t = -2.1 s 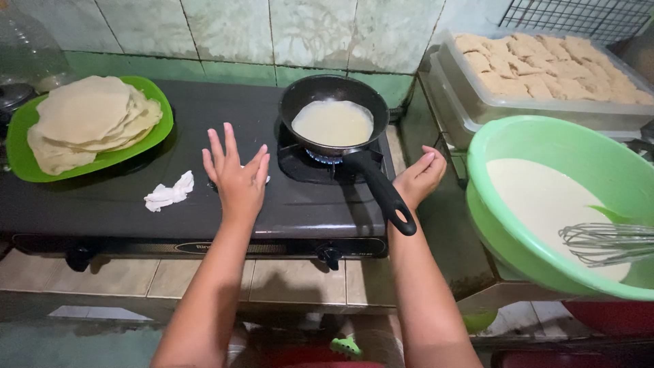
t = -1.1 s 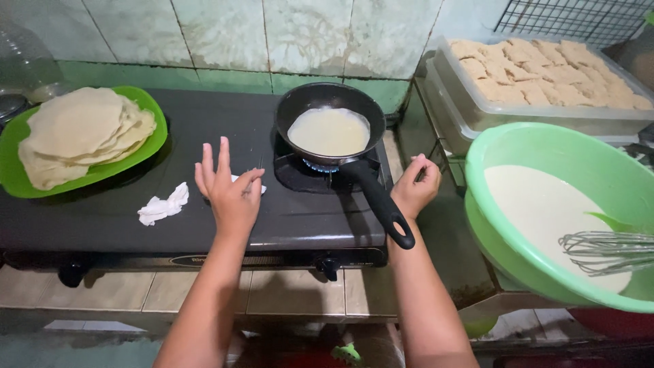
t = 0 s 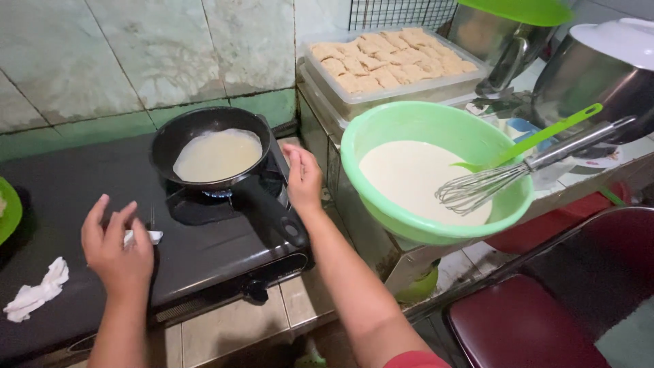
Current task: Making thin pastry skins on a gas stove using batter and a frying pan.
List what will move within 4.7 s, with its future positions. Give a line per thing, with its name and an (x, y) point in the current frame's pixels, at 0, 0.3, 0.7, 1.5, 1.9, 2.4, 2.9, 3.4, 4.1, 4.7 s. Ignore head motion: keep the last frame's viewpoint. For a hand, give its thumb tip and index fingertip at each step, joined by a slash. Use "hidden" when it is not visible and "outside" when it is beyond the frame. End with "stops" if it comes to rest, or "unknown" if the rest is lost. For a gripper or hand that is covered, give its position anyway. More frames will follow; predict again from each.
metal whisk: (526, 168) (526, 168) (526, 168) (518, 162) (496, 148) (445, 153) (472, 130) (440, 149) (462, 154) (471, 141)
green plastic ladle: (526, 144) (526, 144) (526, 144) (526, 144) (526, 144) (526, 144) (526, 144) (526, 144) (509, 158) (472, 122)
left hand: (131, 226)/(133, 214) (148, 169)/(147, 150) (419, 179)/(432, 154) (418, 145)/(422, 145) (406, 143)/(413, 141) (421, 134)/(424, 114) (406, 136)/(423, 118) (434, 145)/(432, 122) (474, 174)/(474, 152) (478, 163)/(479, 142)
right hand: (294, 154)/(286, 149) (301, 144)/(282, 123) (452, 126)/(453, 113) (560, 131)/(582, 137) (538, 105)/(538, 117) (471, 113)/(469, 124) (511, 92)/(511, 103) (474, 118)/(472, 127) (529, 162)/(535, 155) (515, 154)/(504, 112)

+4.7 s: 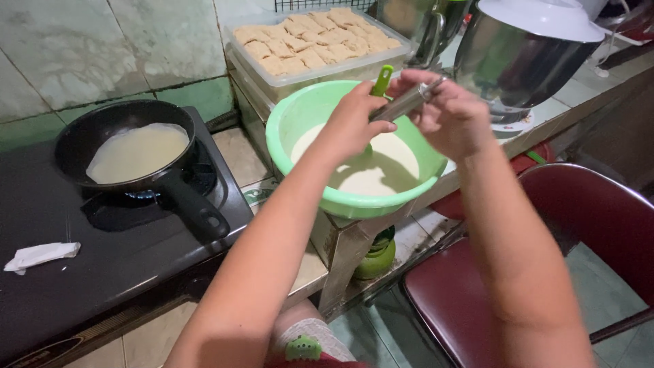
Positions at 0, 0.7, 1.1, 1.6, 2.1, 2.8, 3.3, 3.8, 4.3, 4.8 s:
metal whisk: (386, 112) (405, 128) (408, 118) (408, 115) (441, 122) (445, 134) (437, 141) stops
green plastic ladle: (378, 92) (310, 88) (311, 84) (316, 90) (340, 106) (391, 113) (422, 115) (426, 133) (414, 128) (392, 148)
left hand: (395, 133)/(394, 112) (317, 98)/(289, 66) (322, 99)/(312, 83) (332, 106)/(323, 88) (348, 117)/(342, 93) (380, 131)/(390, 104) (399, 130)/(407, 114) (353, 131)/(360, 130) (368, 142)/(373, 139) (128, 129)/(139, 114)
right hand: (418, 120)/(404, 80) (474, 64)/(468, 74) (468, 67)/(462, 74) (471, 55)/(467, 69) (514, 46)/(509, 72) (557, 63)/(538, 72) (420, 109)/(420, 102) (461, 114)/(462, 108) (415, 88)/(426, 84) (226, 117)/(222, 124)

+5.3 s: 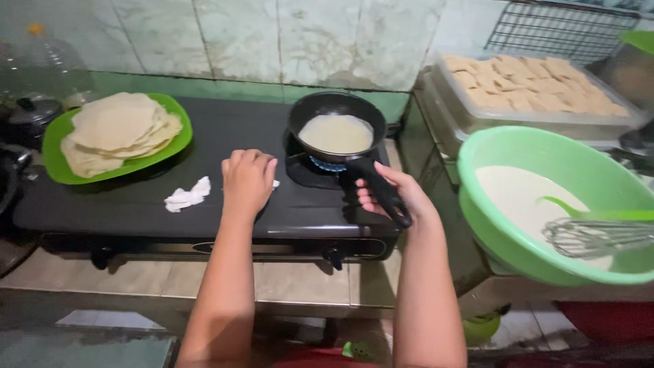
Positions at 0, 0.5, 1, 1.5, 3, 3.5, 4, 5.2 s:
black frying pan: (337, 128) (345, 117) (231, 21) (129, 95) (296, 46) (344, 111) (334, 123) (326, 124)
thin round pastry skin: (336, 134) (335, 124) (218, 19) hidden (102, 121) (102, 121) (102, 121) hidden
left hand: (276, 163)/(273, 162) (217, 167)/(216, 162) (77, 168)/(46, 159) (84, 167)/(56, 156) (179, 142)/(189, 144) (332, 153)/(334, 172) (332, 160)/(322, 178) (331, 174)/(321, 181)
right hand: (380, 162)/(362, 185) (355, 162)/(344, 167) (229, 110)/(241, 117) (197, 143)/(194, 129) (286, 114)/(280, 120) (335, 158)/(333, 171) (329, 164)/(326, 177) (647, 222)/outside

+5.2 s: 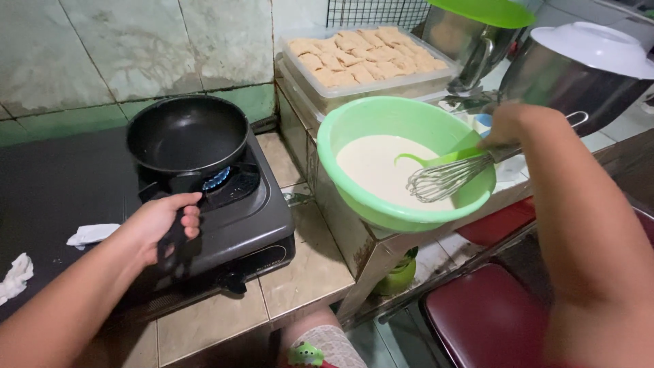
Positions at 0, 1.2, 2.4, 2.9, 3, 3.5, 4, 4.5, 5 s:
black frying pan: (188, 136) (287, 99) (267, 104) (266, 108) (263, 107) (258, 112) (255, 128) (244, 140) (245, 146)
green plastic ladle: (452, 157) (439, 148) (420, 157) (423, 155) (422, 156) (429, 146) (426, 124) (420, 122) (413, 120)
left hand: (198, 195)/(186, 207) (251, 197)/(236, 203) (235, 208)/(216, 219) (232, 213)/(214, 222) (230, 213)/(212, 222) (231, 216)/(211, 229) (229, 222)/(213, 232) (218, 229)/(201, 240) (219, 233)/(205, 243)
right hand: (479, 148)/(501, 134) (465, 142)/(462, 137) (443, 151)/(441, 147) (447, 146)/(455, 140) (449, 145)/(457, 142) (457, 136)/(467, 130) (458, 120)/(472, 109) (452, 116)/(467, 104) (444, 115)/(460, 104)

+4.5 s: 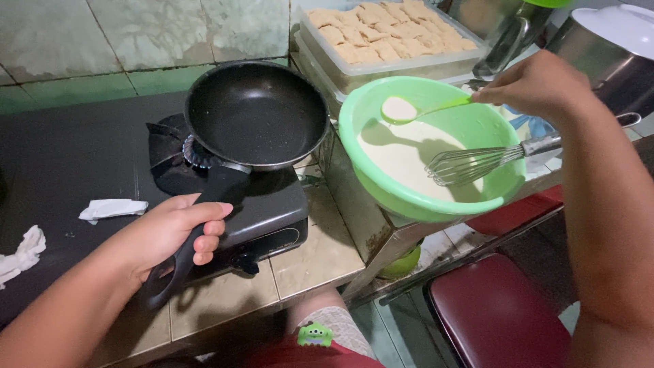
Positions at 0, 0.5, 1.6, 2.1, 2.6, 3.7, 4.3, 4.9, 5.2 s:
black frying pan: (257, 116) (257, 122) (224, 126) (204, 117) (185, 110) (184, 94) (170, 48) (178, 82) (189, 94)
green plastic ladle: (441, 106) (435, 103) (274, 94) (248, 74) (251, 83) (233, 44) (227, 26) (262, 72) (268, 75)
left hand: (228, 208)/(210, 218) (229, 212)/(213, 221) (203, 218)/(189, 228) (178, 214)/(159, 225) (171, 203)/(143, 219) (201, 183)/(194, 204) (197, 184)/(190, 196) (168, 158)/(148, 171) (172, 161)/(150, 169)
right hand: (476, 102)/(493, 89) (468, 100)/(485, 89) (296, 84)/(308, 71) (274, 74)/(278, 61) (281, 81)/(282, 70) (273, 37)/(260, 33) (272, 21)/(271, 14) (298, 68)/(296, 63) (306, 69)/(300, 68)

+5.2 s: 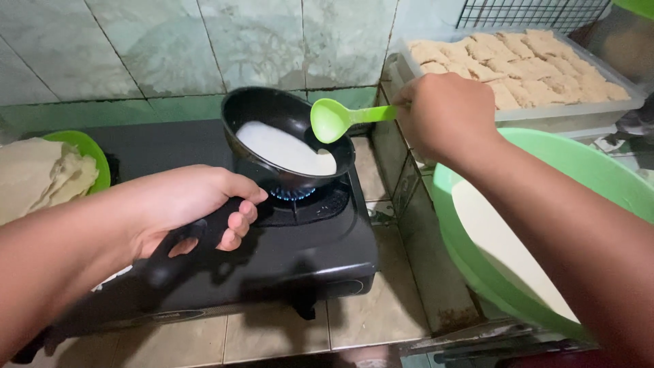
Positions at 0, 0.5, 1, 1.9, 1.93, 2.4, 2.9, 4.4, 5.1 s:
black frying pan: (288, 137) (289, 141) (290, 133) (281, 105) (278, 100) (272, 80) (266, 115) (291, 162) (291, 162)
green plastic ladle: (366, 116) (365, 102) (346, 84) (329, 64) (326, 62) (339, 72) (444, 102) (613, 232) (603, 221)
left hand: (260, 202)/(240, 211) (264, 207)/(246, 220) (284, 218)/(269, 239) (292, 239)/(288, 249) (291, 238)/(286, 246) (266, 238)/(256, 243) (252, 235)/(237, 248) (263, 217)/(232, 220) (461, 216)/(474, 206)
right hand: (410, 114)/(402, 111) (408, 104)/(395, 95) (385, 81)/(376, 79) (371, 64)/(376, 55) (372, 61)/(377, 54) (392, 80)/(392, 83) (522, 108)/(505, 120) outside outside

